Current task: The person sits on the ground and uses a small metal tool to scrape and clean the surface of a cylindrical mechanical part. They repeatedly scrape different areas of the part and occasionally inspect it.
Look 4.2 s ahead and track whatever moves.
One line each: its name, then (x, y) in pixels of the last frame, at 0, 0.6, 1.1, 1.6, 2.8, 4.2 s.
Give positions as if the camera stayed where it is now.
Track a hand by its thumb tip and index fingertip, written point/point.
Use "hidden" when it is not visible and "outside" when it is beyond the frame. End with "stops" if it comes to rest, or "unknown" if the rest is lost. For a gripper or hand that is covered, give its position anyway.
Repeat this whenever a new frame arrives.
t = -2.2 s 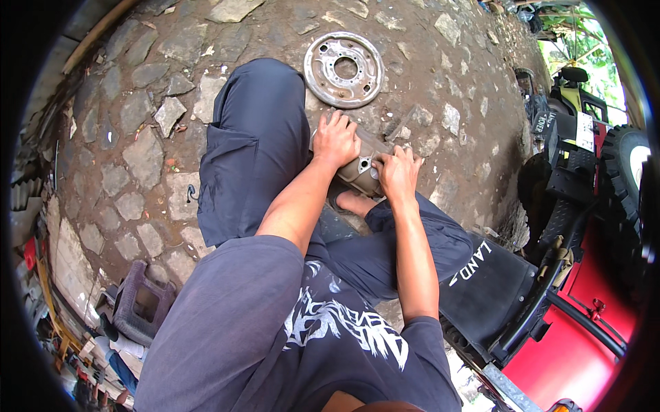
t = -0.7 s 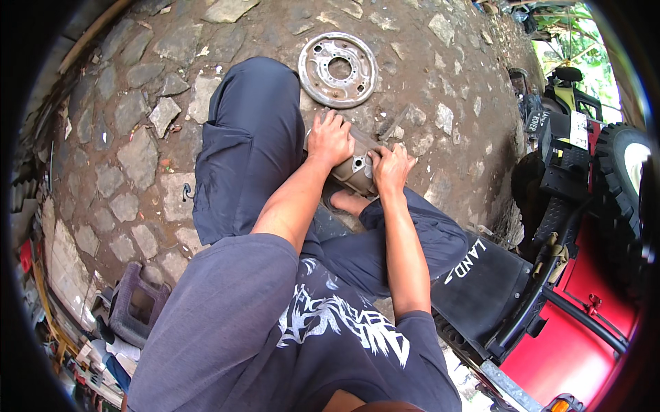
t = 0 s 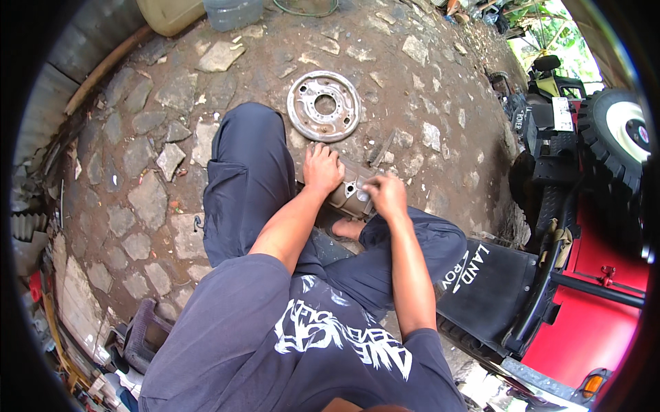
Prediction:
small brown piece of sandpaper: (368, 184) (398, 125) (378, 119) (357, 101) (363, 111) (368, 116)
left hand: (338, 162)/(334, 157) (380, 122)/(376, 114) (381, 106)/(376, 100) (354, 100)/(346, 83) (357, 115)/(354, 102) (363, 127)/(366, 98)
right hand: (365, 188)/(369, 183) (406, 116)/(403, 116) (386, 108)/(383, 104) (380, 102)/(375, 95) (374, 116)/(375, 101) (375, 120)/(373, 111)

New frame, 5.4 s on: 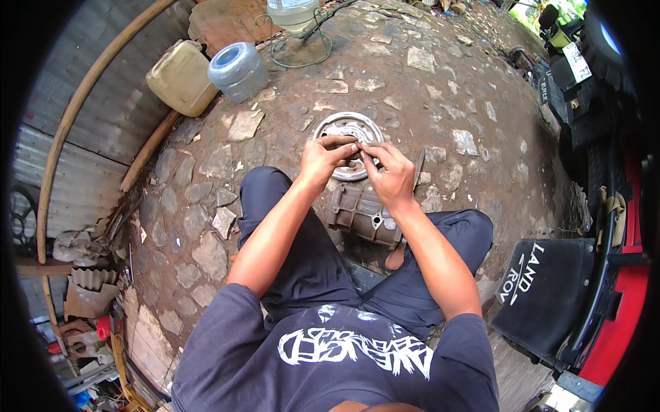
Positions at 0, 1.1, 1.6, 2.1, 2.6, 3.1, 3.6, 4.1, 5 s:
small brown piece of sandpaper: (357, 147) (362, 200) (360, 200) (361, 201) (363, 202) (355, 202) (361, 203) (358, 203) (347, 196)
left hand: (354, 145)/(355, 141) (346, 183)/(339, 192) (348, 188)/(346, 201) (348, 188)/(346, 202) (349, 188)/(347, 200) (349, 188)/(348, 201) (348, 188)/(348, 202) (348, 188)/(346, 201) (341, 191)/(349, 199)
right hand: (363, 156)/(365, 144) (360, 204)/(360, 197) (358, 202)/(360, 195) (360, 204)/(361, 197) (361, 205)/(361, 198) (354, 204)/(355, 197) (358, 204)/(361, 198) (357, 204)/(359, 198) (346, 197)/(348, 191)

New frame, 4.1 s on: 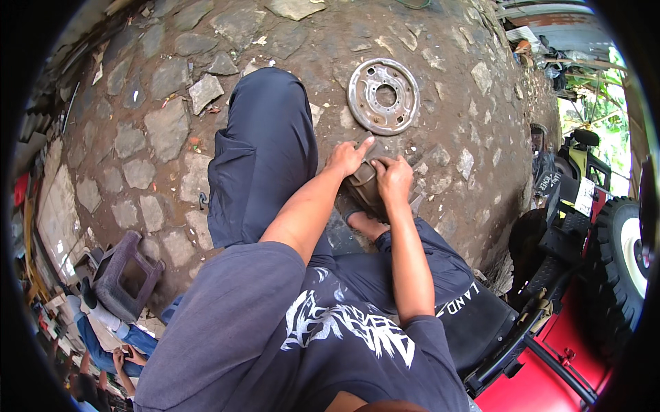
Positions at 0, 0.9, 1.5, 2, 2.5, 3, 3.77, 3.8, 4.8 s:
small brown piece of sandpaper: (375, 162) (372, 149) (376, 142) (368, 152) (371, 155) (384, 176) (353, 137) (355, 137) (368, 134)
left hand: (372, 139)/(352, 144) (359, 135)/(355, 145) (349, 132)/(355, 144) (350, 132)/(355, 142) (352, 130)/(350, 142) (382, 173)/(373, 161) (355, 140)/(357, 131) (356, 141)/(360, 132) (361, 146)/(360, 143)
right hand: (375, 162)/(379, 157) (370, 149)/(375, 145) (376, 143)/(380, 139) (369, 149)/(374, 145) (368, 154)/(375, 148) (382, 172)/(389, 170) (408, 172)/(427, 167) (411, 169)/(430, 167) (402, 166)/(409, 166)

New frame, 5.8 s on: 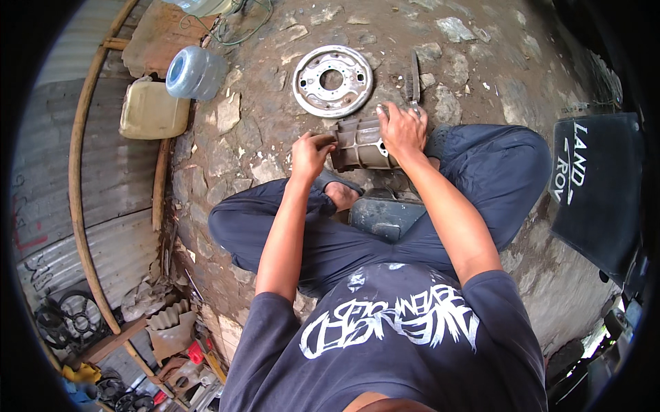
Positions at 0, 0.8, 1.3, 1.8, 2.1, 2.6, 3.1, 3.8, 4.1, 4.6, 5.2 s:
small brown piece of sandpaper: (330, 143) (313, 127) (328, 141) (355, 142) (356, 151) (357, 160) (352, 131) (356, 134) (358, 134) (358, 135) (371, 101)
left hand: (335, 148)/(332, 137) (319, 126)/(316, 121) (317, 143)/(329, 134) (343, 144)/(352, 142) (336, 149)/(346, 143) (350, 153)/(351, 152) (324, 134)/(324, 142) (351, 140)/(347, 144) (352, 139)/(348, 143) (351, 140)/(347, 144) (351, 139)/(351, 139)
right hand: (378, 112)/(388, 107) (379, 109)/(387, 107) (373, 120)/(369, 114) (353, 142)/(350, 129) (360, 149)/(359, 134) (357, 165)/(356, 150) (351, 132)/(349, 123) (356, 135)/(354, 130) (359, 135)/(357, 130) (357, 135)/(356, 130) (366, 105)/(370, 98)

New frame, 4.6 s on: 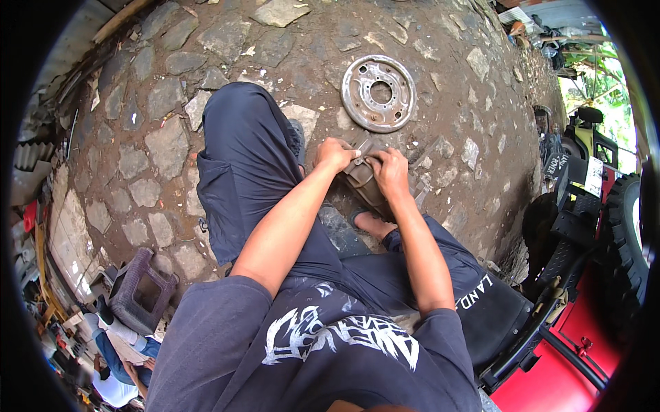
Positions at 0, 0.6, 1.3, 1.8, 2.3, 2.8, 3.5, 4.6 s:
small brown piece of sandpaper: (371, 158) (404, 148) (377, 154) (375, 157) (373, 160) (381, 151) (374, 154) (375, 151)
left hand: (359, 153)/(349, 150) (360, 153)/(353, 148) (356, 137)/(357, 142) (354, 140)/(353, 140) stops
right hand: (371, 157)/(374, 153) (398, 146)/(405, 145) (375, 157)/(379, 153) (375, 157)/(377, 152) (374, 160)/(376, 155) (378, 150)/(383, 146) (371, 154)/(374, 147) (373, 150)/(373, 146)

